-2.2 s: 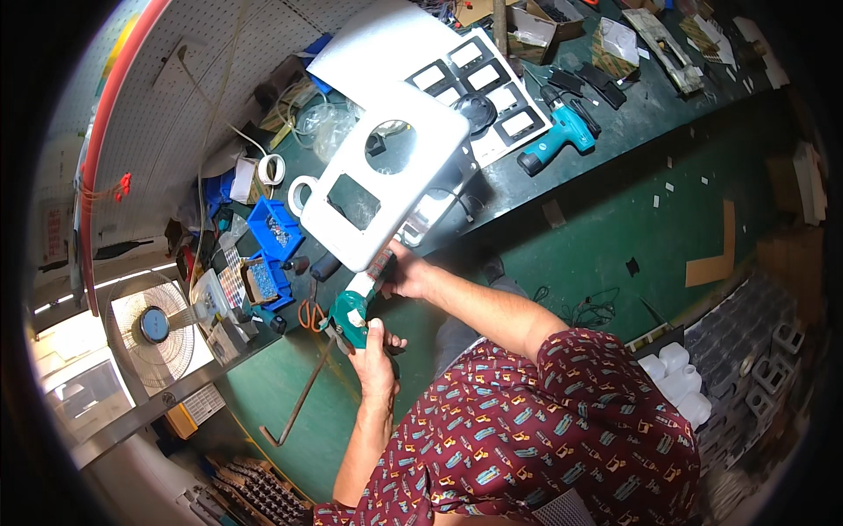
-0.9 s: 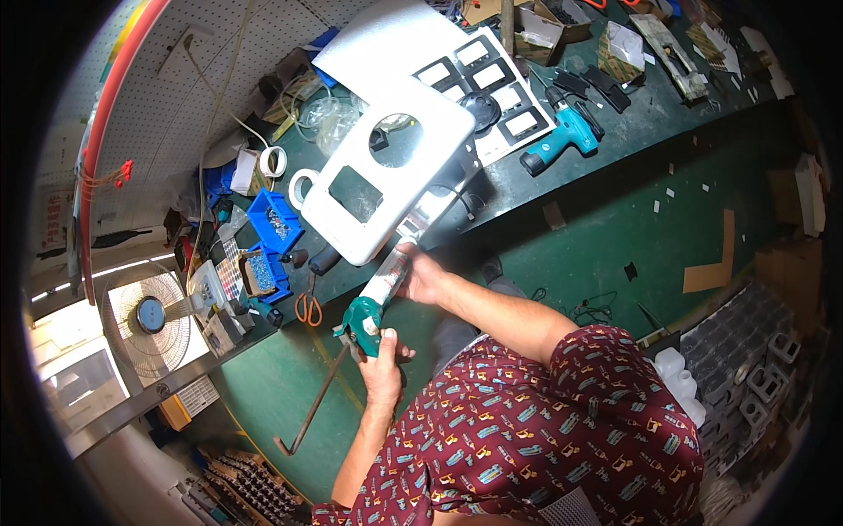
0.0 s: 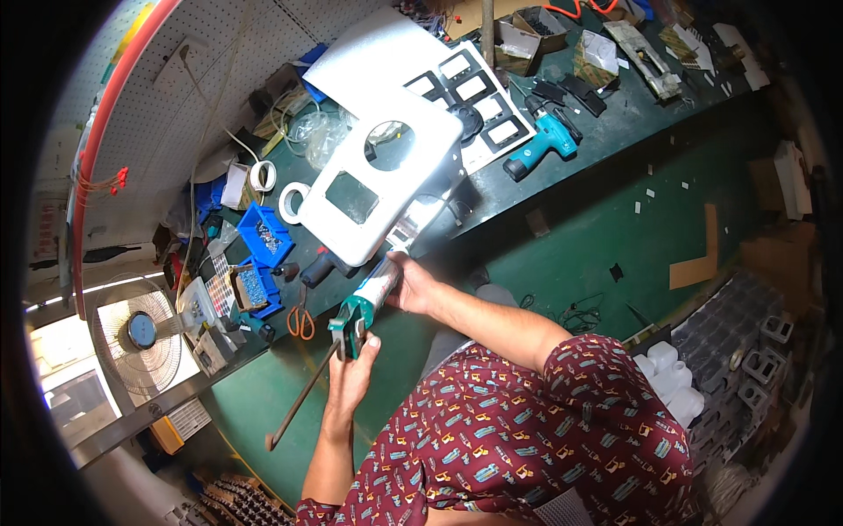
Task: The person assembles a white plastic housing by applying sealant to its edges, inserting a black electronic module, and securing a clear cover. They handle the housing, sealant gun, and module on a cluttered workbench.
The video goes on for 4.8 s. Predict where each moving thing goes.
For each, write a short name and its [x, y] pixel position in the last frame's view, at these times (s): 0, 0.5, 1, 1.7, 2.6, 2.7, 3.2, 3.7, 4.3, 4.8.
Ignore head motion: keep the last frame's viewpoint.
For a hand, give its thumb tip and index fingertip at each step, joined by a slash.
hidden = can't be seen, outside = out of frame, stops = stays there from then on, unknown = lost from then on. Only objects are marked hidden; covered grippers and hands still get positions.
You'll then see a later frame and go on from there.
green caulking gun with sealant tube: [365, 300] [390, 305] [425, 292] [474, 235] [476, 214] [477, 216] [459, 254] [423, 295] [407, 298] [404, 296]
left hand: [374, 343]/[370, 341] [413, 338]/[406, 337] [457, 320]/[451, 320] [521, 250]/[512, 261] [526, 234]/[512, 244] [527, 234]/[514, 246] [497, 276]/[492, 283] [438, 328]/[425, 330] [400, 343]/[390, 334] [405, 342]/[394, 334]
right hand: [389, 251]/[379, 267] [399, 244]/[393, 263] [408, 233]/[404, 256] [426, 213]/[439, 242] [426, 206]/[441, 235] [427, 206]/[442, 237] [424, 225]/[432, 253] [418, 241]/[412, 263] [413, 241]/[398, 265] [410, 239]/[399, 264]

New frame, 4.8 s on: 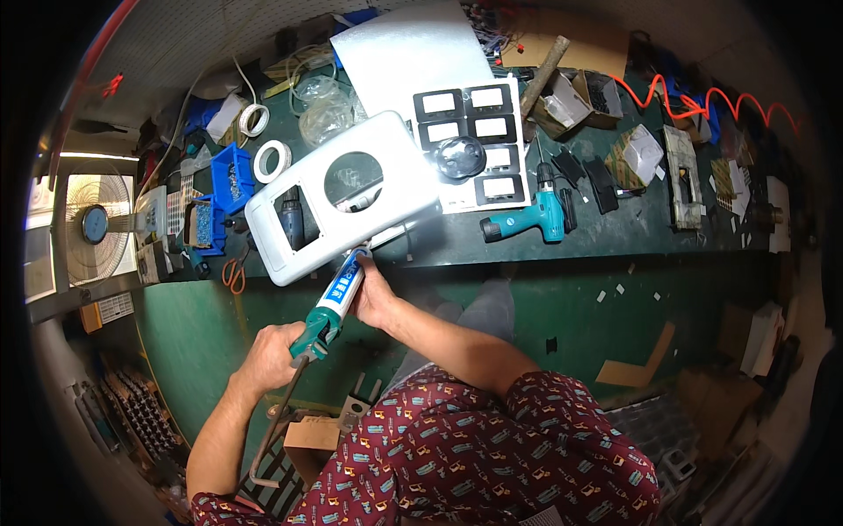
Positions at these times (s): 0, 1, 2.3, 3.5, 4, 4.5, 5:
green caulking gun with sealant tube: [328, 309] [328, 292] [358, 280] [293, 321] [246, 289] [241, 246] [253, 222]
left hand: [309, 357]/[303, 346] [332, 344]/[328, 331] [386, 319]/[378, 319] [311, 363]/[306, 350] [240, 325]/[244, 314] [230, 279]/[236, 264] [230, 252]/[240, 239]
right hand: [359, 251]/[339, 270] [349, 246]/[334, 266] [351, 229]/[345, 244] [322, 261]/[315, 279] [285, 243]/[277, 256] [286, 216]/[278, 222] [301, 203]/[289, 213]

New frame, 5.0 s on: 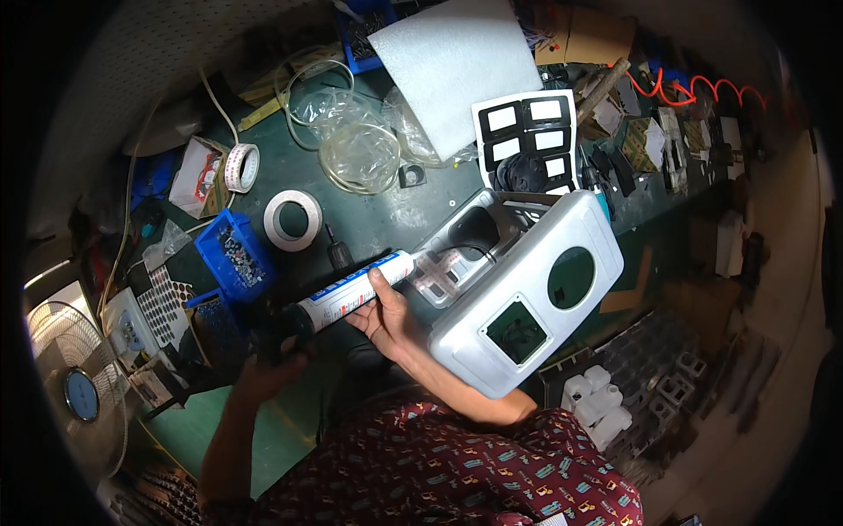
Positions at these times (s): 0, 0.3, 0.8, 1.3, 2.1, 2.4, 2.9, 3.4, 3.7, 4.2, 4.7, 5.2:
green caulking gun with sealant tube: [314, 312] [321, 294] [335, 288] [346, 284] [378, 245] [353, 288] outside [213, 490] [172, 442] [156, 367] [153, 395] [157, 431]
white housing with fitted display module: [508, 280] [508, 280] [508, 280] [508, 280] [508, 280] [508, 280] [508, 280] [508, 280] [508, 280] [508, 280] [508, 283] [527, 305]
left hand: [302, 360]/[299, 336] [304, 342]/[299, 325] [307, 343]/[303, 330] [321, 342]/[309, 326] [323, 301]/[325, 272] [291, 370]/[302, 316] [262, 489]/[302, 444] [248, 438]/[232, 426] [194, 411]/[184, 408] [176, 362]/[163, 356] [170, 389]/[154, 388] [309, 328]/[300, 303]
right hand: [378, 269]/[353, 282] [386, 264]/[360, 272] [397, 260]/[368, 265] [404, 260]/[370, 259] [419, 247]/[378, 242] [396, 261]/[356, 254] [337, 317]/[320, 323] [227, 431]/[222, 405] [305, 380]/[306, 366] [521, 373]/[525, 367] [483, 352]/[507, 303] [675, 322]/[679, 252]

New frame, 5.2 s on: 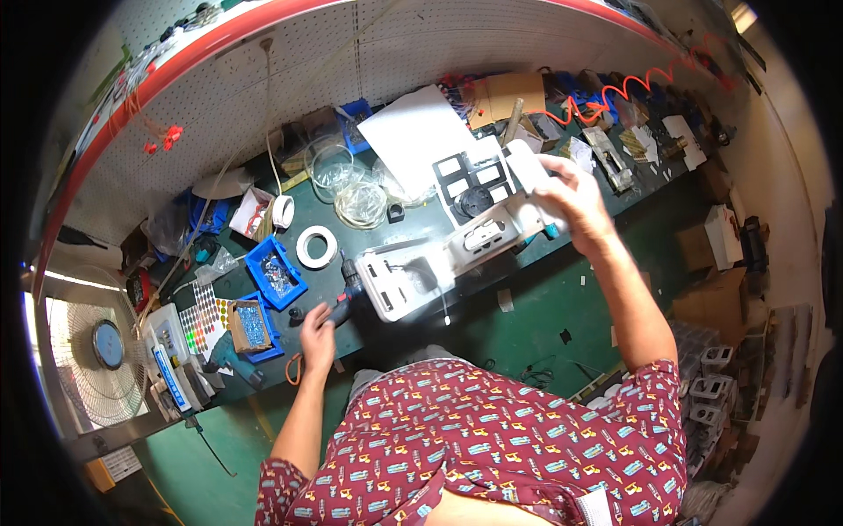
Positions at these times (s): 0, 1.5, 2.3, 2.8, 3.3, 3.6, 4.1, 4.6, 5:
white housing with fitted display module: [468, 243] [557, 353] [633, 322] [699, 356] [696, 408] [687, 422] [685, 424] [683, 431] [683, 431]
left hand: [328, 323]/[322, 303] [556, 344]/[549, 341] [625, 297]/[624, 295] [649, 289]/[653, 286] [617, 250]/[616, 243] [638, 261]/[636, 255] [649, 272]/[647, 270] [657, 283]/[658, 278] [659, 309]/[658, 307]
right hand: [539, 187]/[536, 162] [536, 421]/[533, 419] [662, 337]/[659, 335] [700, 355]/[702, 359] [689, 397]/[694, 400] [683, 411]/[688, 414] [680, 417]/[684, 418] [694, 391]/[696, 396] [604, 333]/[596, 327]

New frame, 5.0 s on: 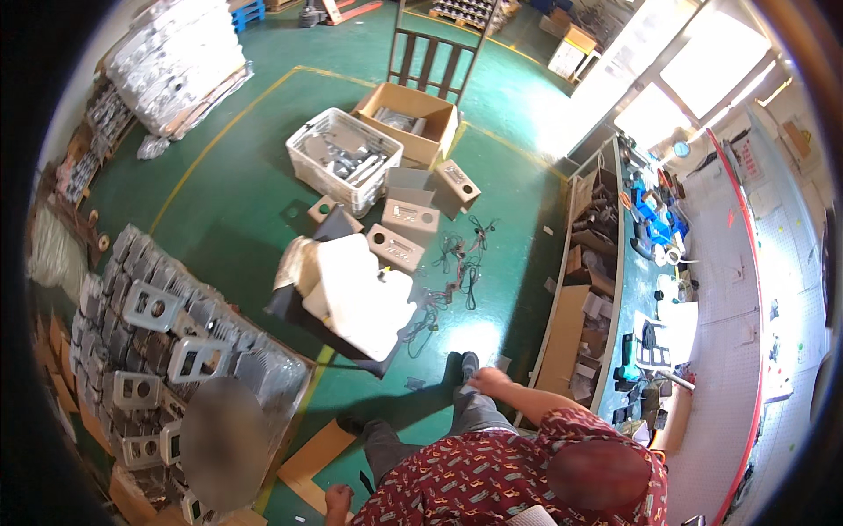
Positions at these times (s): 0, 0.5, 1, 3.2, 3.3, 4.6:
white housing with empty cutouts: hidden [408, 120] [408, 120] [392, 146] [394, 143] [467, 80]
left hand: [350, 486]/[349, 488] [423, 352]/[419, 350] [457, 310]/[454, 313] [416, 162]/[411, 163] [416, 160]/[411, 161] [483, 84]/[478, 95]
right hand: [469, 385]/[478, 385] [566, 341]/[564, 341] [592, 274]/[590, 275] [540, 113]/[542, 114] [541, 113]/[543, 114] [470, 74]/[463, 82]

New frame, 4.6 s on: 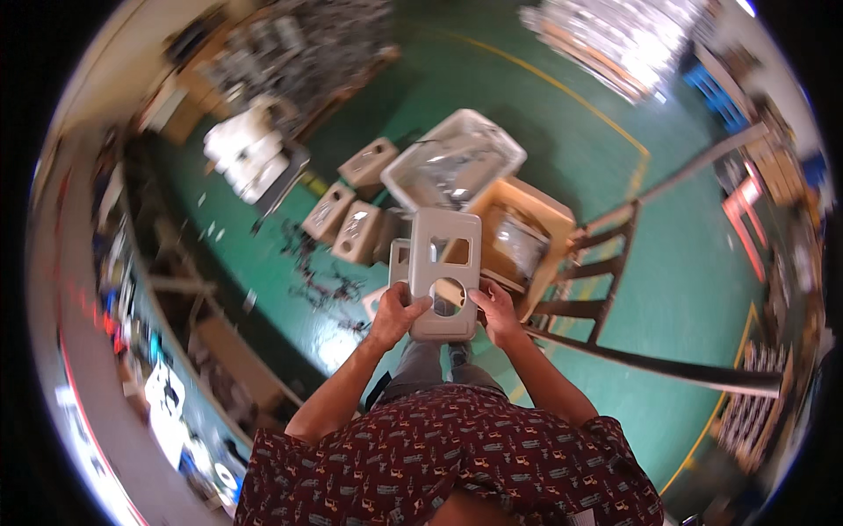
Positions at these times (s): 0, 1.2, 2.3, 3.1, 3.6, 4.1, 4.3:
white housing with empty cutouts: [441, 274] [202, 433] [162, 437] stops
left hand: [428, 303]/[419, 295] [218, 457]/[223, 438] [176, 436]/[182, 437] [177, 450]/[186, 455] [220, 447]/[223, 445] [231, 454]/[233, 453] [260, 465]/[263, 463]
right hand: [474, 290]/[468, 283] [165, 359]/[176, 373] [163, 419]/[171, 420] [159, 416]/[167, 418] [192, 381]/[197, 379] [174, 349]/[175, 346] [164, 327]/[160, 322]

